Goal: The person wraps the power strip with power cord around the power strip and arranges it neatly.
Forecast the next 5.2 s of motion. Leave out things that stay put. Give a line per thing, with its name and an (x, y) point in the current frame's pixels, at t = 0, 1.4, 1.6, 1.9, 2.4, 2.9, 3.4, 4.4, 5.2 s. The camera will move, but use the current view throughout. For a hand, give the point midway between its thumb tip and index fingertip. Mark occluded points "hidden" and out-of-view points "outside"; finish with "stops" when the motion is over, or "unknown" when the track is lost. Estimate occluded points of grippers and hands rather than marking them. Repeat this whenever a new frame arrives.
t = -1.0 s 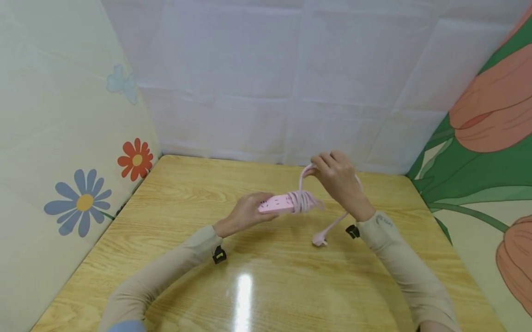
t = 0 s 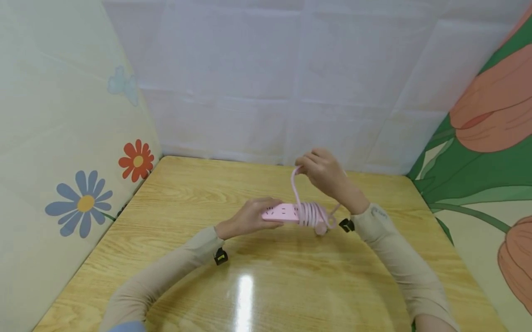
pink power strip with cord: (294, 214) (297, 196) (295, 189) (292, 186) (285, 180) (275, 173) (271, 177) (268, 179) (272, 189)
left hand: (285, 217) (285, 202) (284, 197) (282, 193) (276, 187) (269, 181) (266, 186) (261, 187) (267, 197)
right hand: (297, 168) (293, 186) unknown

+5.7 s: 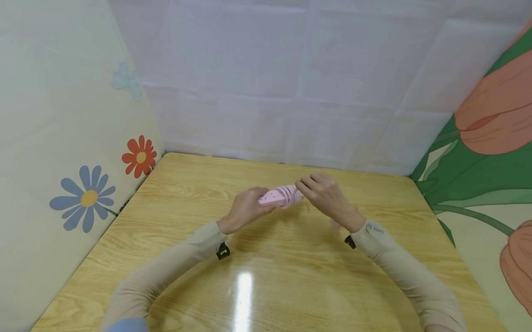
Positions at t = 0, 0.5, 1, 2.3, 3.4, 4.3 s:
pink power strip with cord: (280, 196) (284, 202) (291, 209) (300, 223) (298, 192) (285, 179)
left hand: (275, 203) (278, 208) (282, 211) (291, 222) (288, 199) (277, 185)
right hand: (302, 183) (306, 184) (304, 185) (298, 188) (303, 186) (286, 200)

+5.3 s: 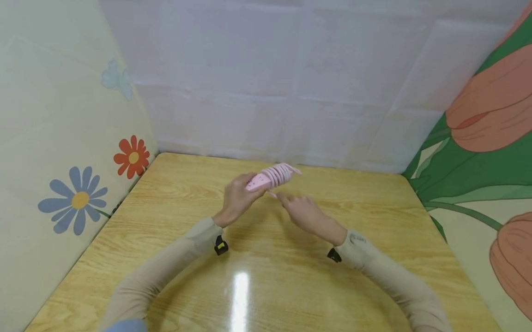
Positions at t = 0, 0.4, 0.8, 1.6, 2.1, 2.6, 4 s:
pink power strip with cord: (270, 178) (265, 182) (268, 190) (290, 211) (293, 218) (291, 215) hidden
left hand: (264, 183) (260, 187) (263, 194) (281, 212) (285, 218) (282, 217) unknown
right hand: (285, 203) (296, 209) (295, 205) (294, 189) (296, 193) (296, 200) unknown

